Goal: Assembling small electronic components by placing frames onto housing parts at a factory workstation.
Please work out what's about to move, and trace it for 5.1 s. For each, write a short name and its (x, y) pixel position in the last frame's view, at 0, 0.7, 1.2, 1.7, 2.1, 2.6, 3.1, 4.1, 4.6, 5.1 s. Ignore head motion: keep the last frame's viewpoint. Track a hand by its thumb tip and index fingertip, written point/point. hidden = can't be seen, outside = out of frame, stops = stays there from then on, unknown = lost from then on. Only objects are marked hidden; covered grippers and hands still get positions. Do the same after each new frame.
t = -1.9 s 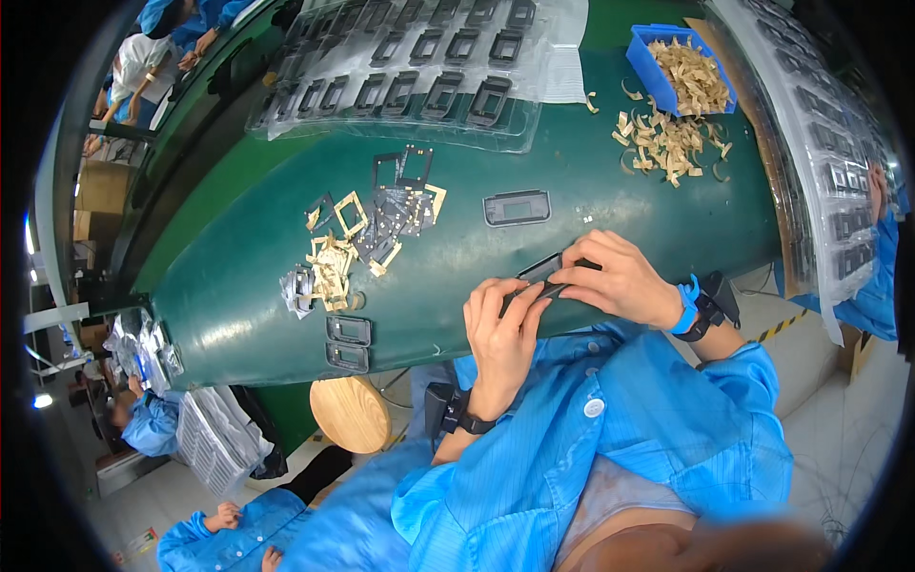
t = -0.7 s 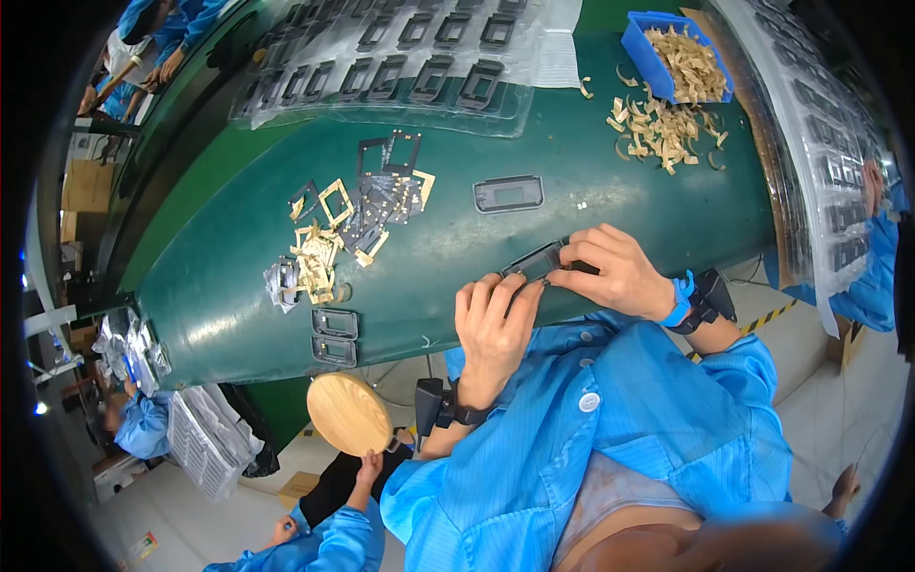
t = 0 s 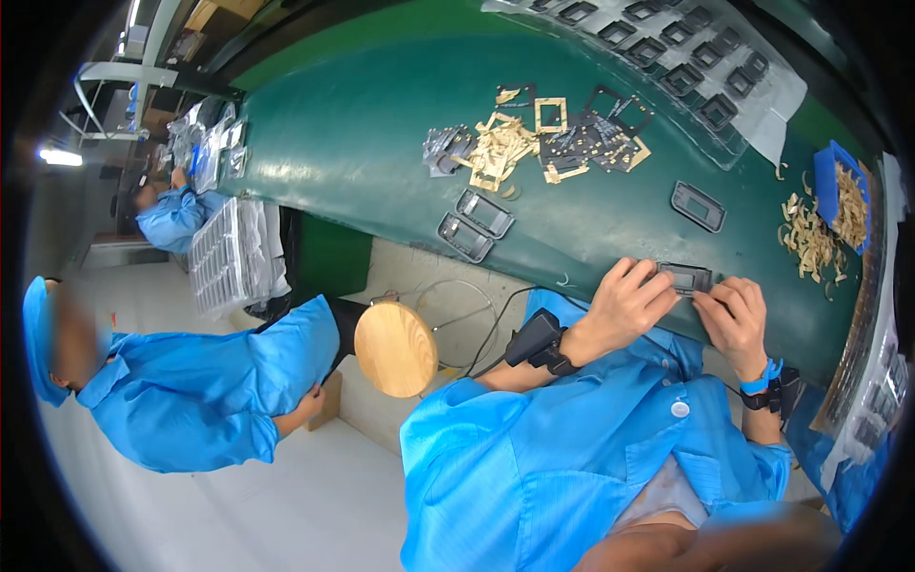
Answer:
black plastic housing: (683, 279) (683, 276) (683, 278) (685, 280) (675, 283) (672, 286) (673, 284) (708, 259) stops
pair of black plastic housings: (476, 226) (476, 226) (476, 226) (476, 226) (476, 226) (476, 226) (476, 226) (476, 226) (463, 228) (636, 168)
left hand: (671, 299)/(670, 291) (671, 299)/(673, 291) (671, 297)/(669, 288) (670, 302)/(667, 293) (654, 302)/(656, 244) (654, 303)/(653, 249) (650, 304)/(658, 291) (492, 257)/(436, 211) (489, 241)/(441, 208) (628, 205)/(591, 148)
right hand: (706, 303)/(705, 293) (689, 299)/(693, 291) (701, 300)/(706, 292) (704, 303)/(709, 295) (694, 310)/(716, 262) (685, 311)/(700, 258) (686, 312)/(687, 298) (528, 245)/(541, 227) (485, 205)/(497, 199) (657, 191)/(652, 163)

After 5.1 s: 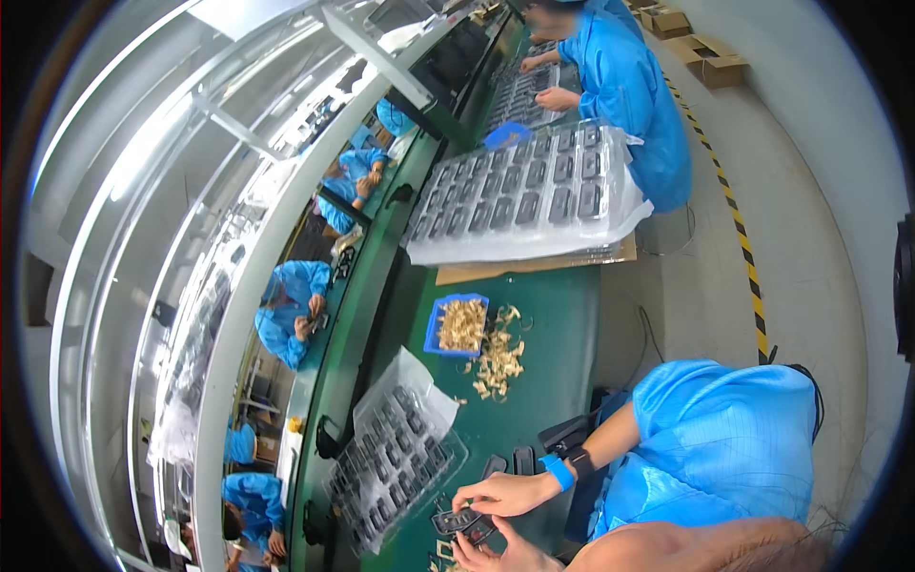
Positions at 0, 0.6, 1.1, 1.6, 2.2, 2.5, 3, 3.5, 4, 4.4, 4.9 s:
pair of black plastic housings: (463, 525) (492, 467) (529, 167) hidden hidden hidden hidden hidden hidden hidden hidden
left hand: (498, 518)/(460, 539) (519, 462)/(476, 474) (598, 411)/(568, 400) (595, 393)/(569, 383) (589, 387)/(565, 377) (591, 389)/(566, 378) (607, 401)/(584, 392) (546, 487)/(534, 486) (552, 470)/(544, 471) (556, 477)/(536, 480) (542, 475)/(524, 471)
right hand: (477, 512)/(463, 511) (500, 461)/(495, 456) (536, 157)/(534, 156) (556, 116)/(550, 112) (567, 158)/(566, 153) (573, 153)/(570, 143) (592, 88)/(582, 87) (553, 424)/(539, 424) (557, 454)/(547, 456) (559, 454)/(537, 451) (541, 456)/(526, 455)

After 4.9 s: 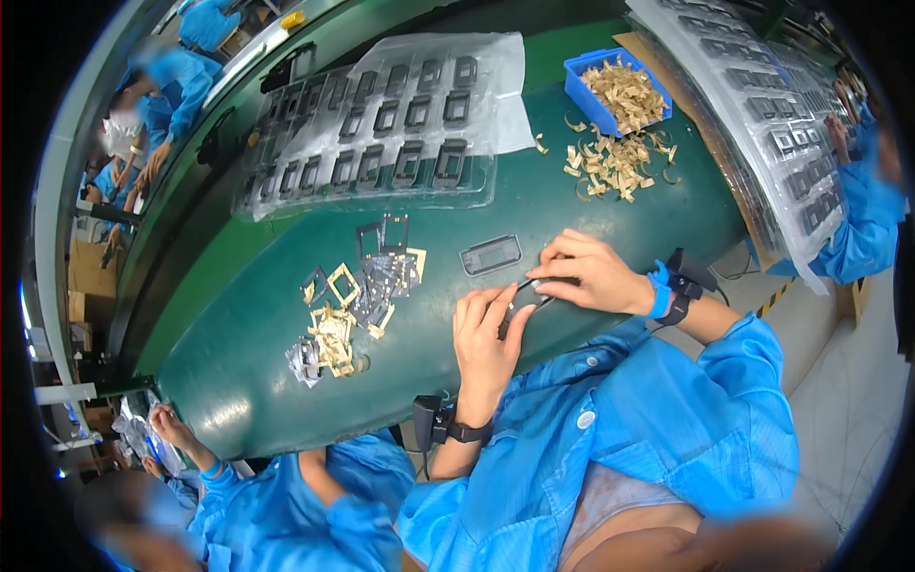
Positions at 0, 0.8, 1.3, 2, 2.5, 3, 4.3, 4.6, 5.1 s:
black plastic housing: (528, 297) (527, 303) (520, 309) (471, 325) (303, 172) (307, 136) hidden (329, 121) hidden
gray-black plastic housing: (490, 256) (490, 256) (490, 256) (488, 256) (489, 260) (491, 265) (513, 277) (508, 283) (498, 258)
left hand: (524, 307)/(516, 286) (522, 319)/(518, 293) (531, 329)/(525, 313) (472, 349)/(453, 340) (307, 190)/(282, 175) (316, 144)/(295, 136) (454, 339)/(448, 330) (408, 279)/(390, 263) (378, 242)/(368, 228)
right hand: (546, 291)/(535, 272) (535, 285)/(528, 276) (544, 292)/(541, 284) (527, 273)/(515, 235) (505, 285)/(483, 245) (515, 289)/(488, 251) (534, 289)/(505, 265) (527, 299)/(501, 273) (507, 286)/(481, 252)

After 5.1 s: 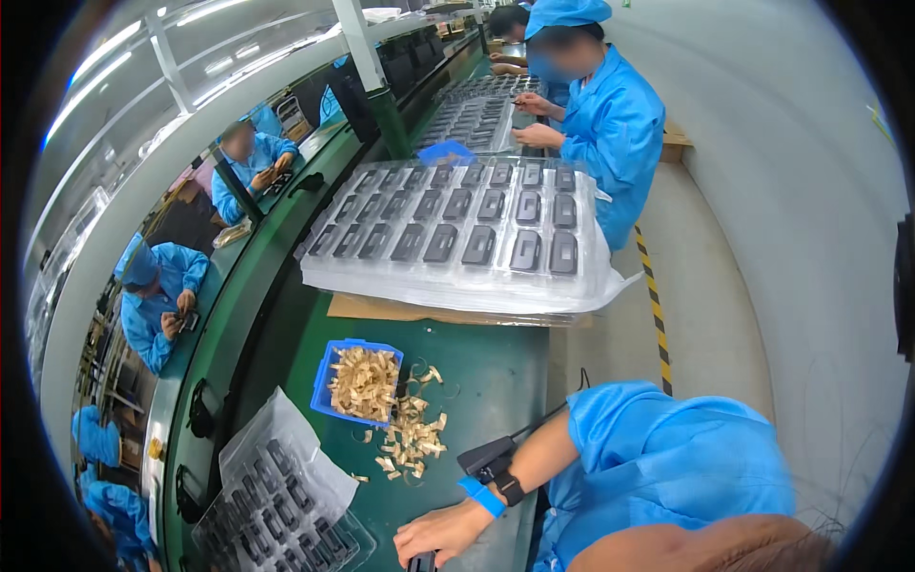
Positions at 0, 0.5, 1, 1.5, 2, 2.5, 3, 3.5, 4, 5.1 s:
thin black adhesive frame: hidden hidden (505, 560) (498, 556) (497, 550) (499, 551) (496, 548) (496, 555) (500, 556) (506, 535)
left hand: outside outside (497, 557)/(483, 552) (516, 559)/(492, 563) (518, 559)/(508, 561) (519, 558)/(508, 564) (509, 562)/(499, 567) (492, 562)/(482, 562) outside/(490, 564) (526, 553)/(493, 551)
right hand: outside/(410, 569) outside (520, 548)/(497, 553) (521, 539)/(512, 540) (515, 541)/(509, 536) (511, 537)/(505, 528) (505, 532)/(500, 522) (494, 538)/(484, 532) (510, 534)/(495, 539) (516, 506)/(496, 523)

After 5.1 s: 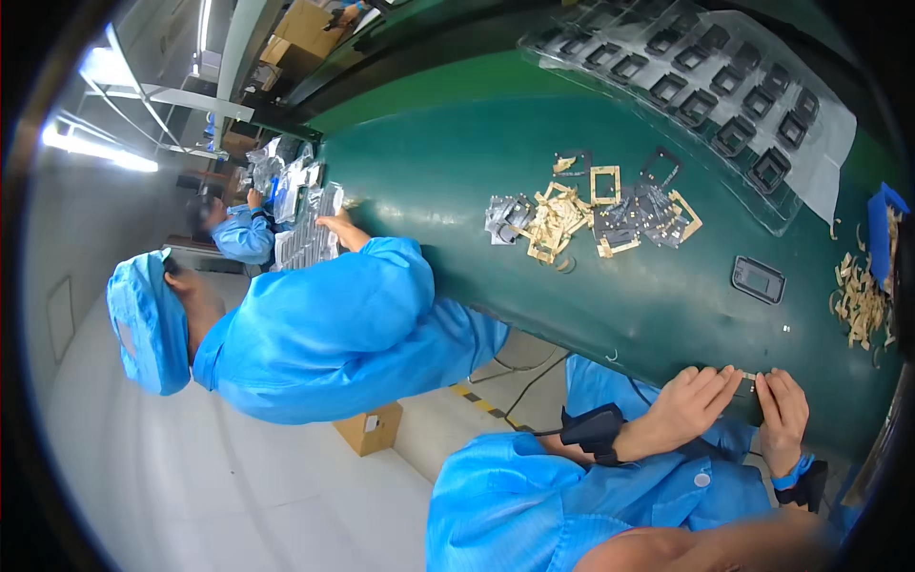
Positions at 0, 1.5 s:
thin black adhesive frame: (746, 383) (744, 321)
left hand: (718, 398)/(737, 367) (735, 334)/(744, 324)
right hand: (767, 399)/(764, 376) (759, 369)/(769, 338)

